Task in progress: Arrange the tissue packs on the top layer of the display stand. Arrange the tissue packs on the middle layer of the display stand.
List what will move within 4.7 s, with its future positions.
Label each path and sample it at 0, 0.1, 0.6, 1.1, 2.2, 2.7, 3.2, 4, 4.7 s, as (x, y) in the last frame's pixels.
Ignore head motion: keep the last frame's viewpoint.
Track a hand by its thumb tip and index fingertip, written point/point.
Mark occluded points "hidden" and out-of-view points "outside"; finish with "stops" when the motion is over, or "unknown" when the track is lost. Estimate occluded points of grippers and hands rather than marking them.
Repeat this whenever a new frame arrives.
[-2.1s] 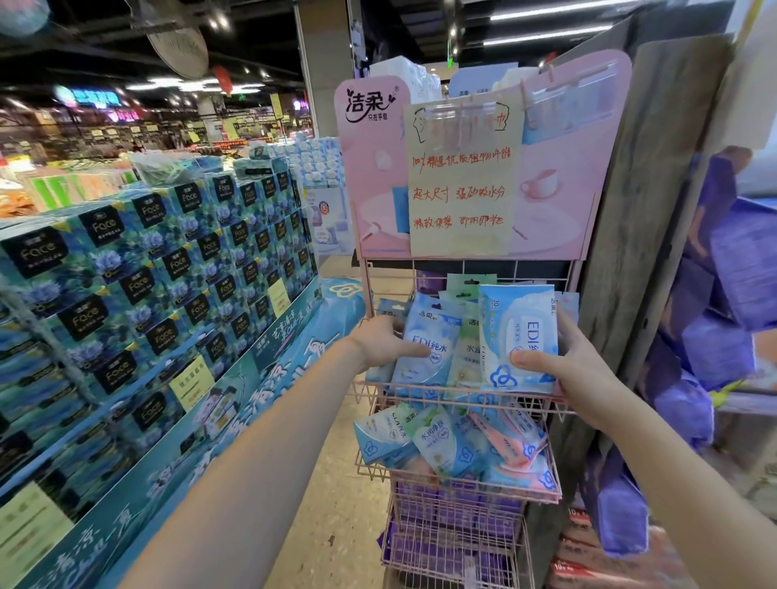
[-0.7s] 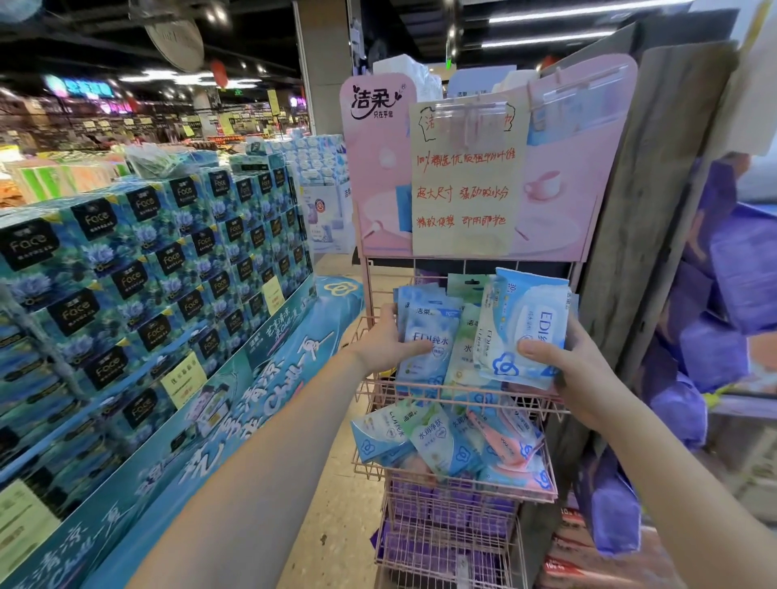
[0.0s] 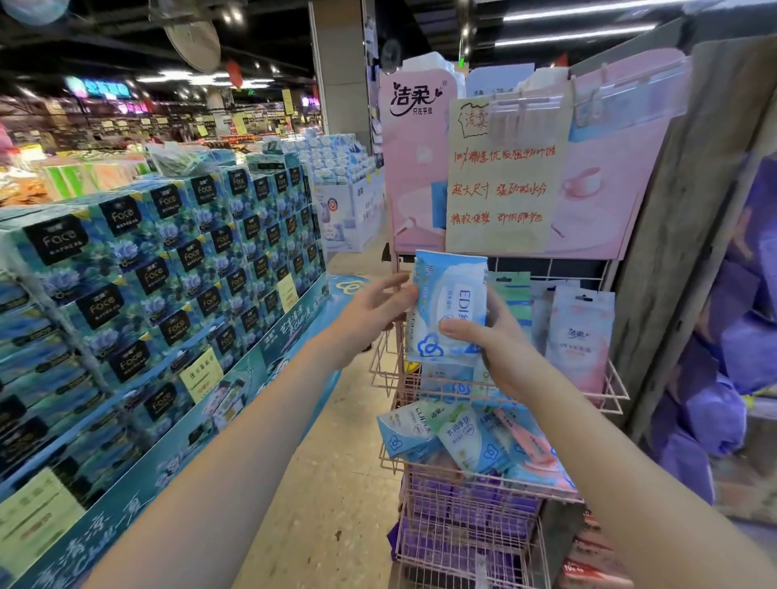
blue and white EDI soft wipes pack: (449, 306) (434, 303) (405, 320) (435, 309) (397, 322) (389, 319) (387, 324) (394, 322) (394, 322)
blue and white EDI soft wipes pack: hidden hidden (383, 324) (387, 317) (399, 365) stops
left hand: (412, 282)/(409, 280) (401, 273)/(415, 278) (389, 299)/(399, 300) (398, 298)/(377, 295) (394, 302)/(385, 317) (394, 298)/(389, 306) (374, 299)/(372, 308) (408, 431)/(403, 406) (394, 440)/(393, 424)
right hand: (438, 330)/(452, 282) (425, 326)/(436, 285) (413, 334)/(421, 307) (438, 315)/(452, 292) (408, 315)/(433, 312) (402, 309)/(426, 304) (437, 348)/(439, 351) (464, 439)/(489, 410) (476, 461)/(479, 438)

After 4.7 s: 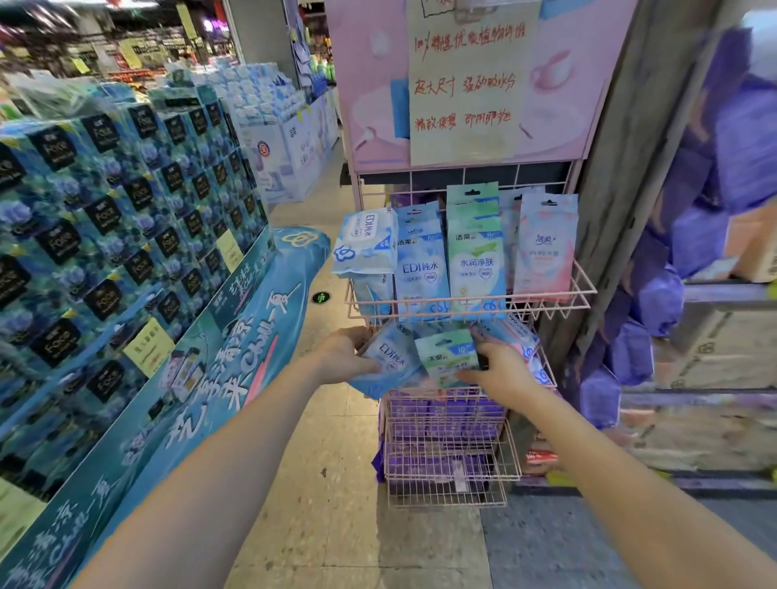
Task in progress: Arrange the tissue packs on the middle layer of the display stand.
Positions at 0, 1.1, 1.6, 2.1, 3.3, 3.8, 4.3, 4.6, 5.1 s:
blue EDI hanging wipes pack: (388, 359) (436, 207) (435, 257) (432, 249) (423, 264) stops
green hanging wipes pack: (448, 357) (496, 265) (496, 264) (502, 249) stops
left hand: (378, 369)/(375, 354) (442, 231)/(420, 208) (437, 253)/(419, 233) (436, 250)/(412, 239) (371, 222)/(356, 211) (408, 241)/(393, 226) (414, 360)/(403, 352) (403, 357)/(394, 333) (400, 355)/(398, 341)
right hand: (459, 374)/(459, 354) (503, 282)/(510, 275) (504, 284)/(506, 273) (443, 228)/(470, 178) (433, 244)/(430, 199) (450, 253)/(449, 221) (491, 363)/(489, 354) (525, 353)/(523, 333) (502, 360)/(505, 342)

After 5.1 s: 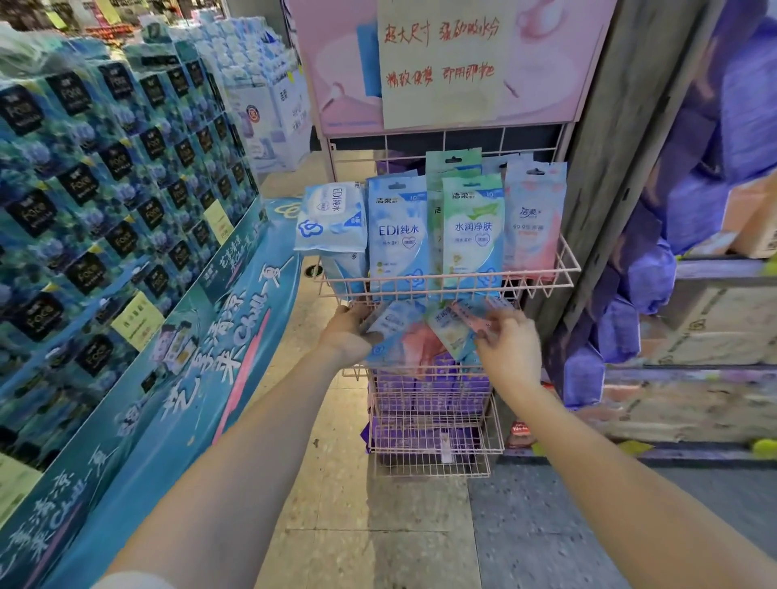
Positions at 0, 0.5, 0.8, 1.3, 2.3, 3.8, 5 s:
blue EDI hanging wipes pack: (392, 325) (346, 330) (329, 332) (331, 335) (478, 304) (404, 235) (402, 233)
pink hanging wipes pack: (419, 345) (398, 340) (387, 341) (396, 334) (581, 181) (534, 228) (534, 228)
left hand: (379, 334)/(378, 319) (345, 345)/(337, 331) (332, 352)/(321, 335) (336, 352)/(330, 337) (467, 328)/(457, 295) (395, 330)/(391, 334) (401, 348)/(377, 333)
right hand: (482, 340)/(487, 321) (422, 345)/(421, 328) (400, 352)/(409, 329) (418, 336)/(425, 324) (565, 228)/(580, 187) (422, 240)/(420, 227) (424, 344)/(422, 342)

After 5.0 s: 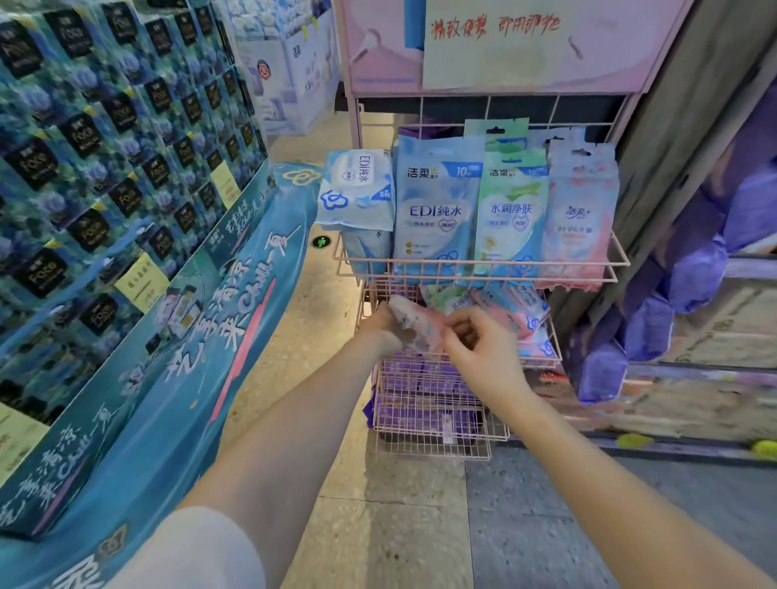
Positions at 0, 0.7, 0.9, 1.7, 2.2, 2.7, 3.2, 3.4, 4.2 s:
pink hanging wipes pack: (419, 325) (433, 319) (434, 331) (639, 192) (598, 212) stops
green hanging wipes pack: (447, 298) hidden hidden hidden hidden (470, 328) (442, 332) (438, 330) (441, 312)
left hand: (415, 332)/(390, 314) (424, 301)/(413, 280) (430, 319)/(425, 303) (572, 227)/(567, 216) (561, 241)/(542, 234) (508, 339)/(487, 330) (437, 344)/(411, 311) (434, 340)/(396, 316) (454, 328)/(432, 311)
right hand: (446, 333)/(444, 331) (435, 331)/(445, 305) (448, 332)/(457, 311) (627, 229)/(651, 196) (599, 246)/(608, 237) (549, 354)/(544, 334) (491, 366)/(480, 348) (480, 354)/(471, 339) (466, 331)/(473, 323)

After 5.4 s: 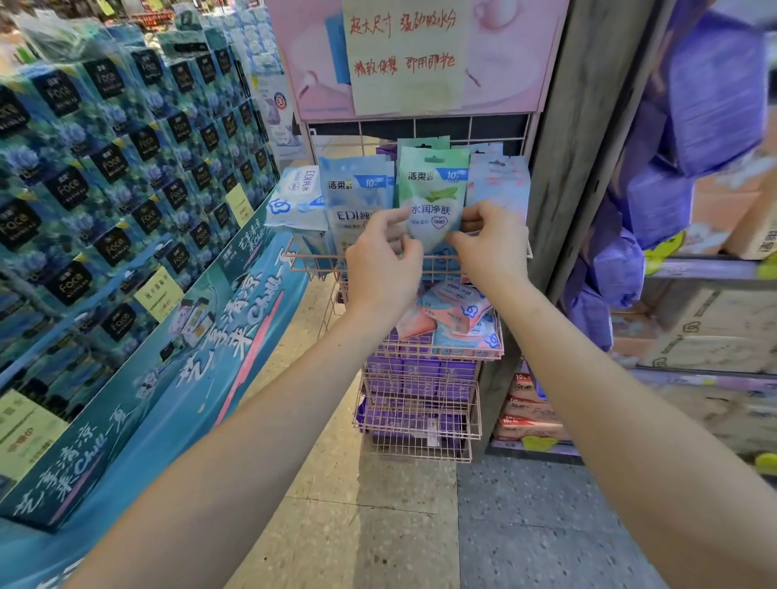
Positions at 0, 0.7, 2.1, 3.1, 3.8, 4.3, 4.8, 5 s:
pink hanging wipes pack: (415, 321) (415, 321) (406, 305) (453, 326) (505, 198) (499, 205) stops
left hand: (407, 240)/(407, 212) (407, 247)/(403, 221) (408, 309)/(399, 303) (447, 338)/(445, 317) (485, 228)/(476, 205) (479, 238)/(481, 222) (435, 310)/(423, 311) (431, 295)/(416, 302)
right hand: (456, 236)/(456, 223) (451, 232)/(458, 221) (433, 337)/(434, 332) (463, 340)/(472, 320) (512, 215)/(518, 208) (508, 225)/(519, 213) (501, 327)/(513, 320) (480, 323)/(495, 302)

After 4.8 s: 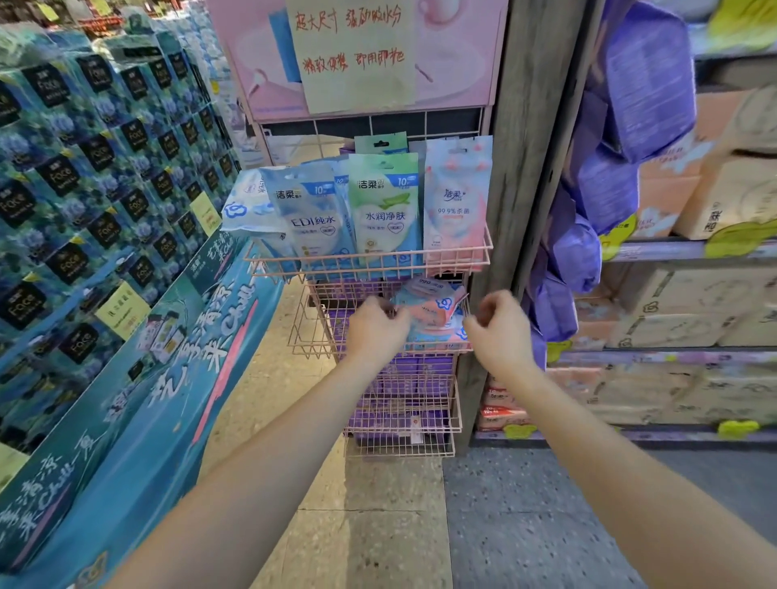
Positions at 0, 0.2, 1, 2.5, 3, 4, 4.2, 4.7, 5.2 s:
pink and blue 99.9% soft wipes pack: (431, 302) (428, 302) (374, 310) (334, 315) (322, 308) (316, 317) stops
pink and blue 99.9% soft wipes pack: (437, 334) (437, 334) (437, 334) (437, 334) (437, 334) (439, 325) (422, 317) (389, 312) (354, 309)
left hand: (403, 306)/(392, 309) (400, 292)/(386, 300) (360, 320)/(346, 306) (322, 328)/(309, 305) (321, 321)/(304, 320) (436, 328)/(427, 299) (422, 317)/(404, 309) (379, 338)/(376, 336) (343, 328)/(331, 315)
right hand: (469, 319)/(480, 311) (450, 316)/(463, 295) (392, 331)/(405, 316) (330, 329)/(339, 325) (326, 317)/(336, 294) (449, 337)/(463, 327) (440, 332)/(446, 318) (394, 321)/(408, 322) (358, 313)/(370, 317)

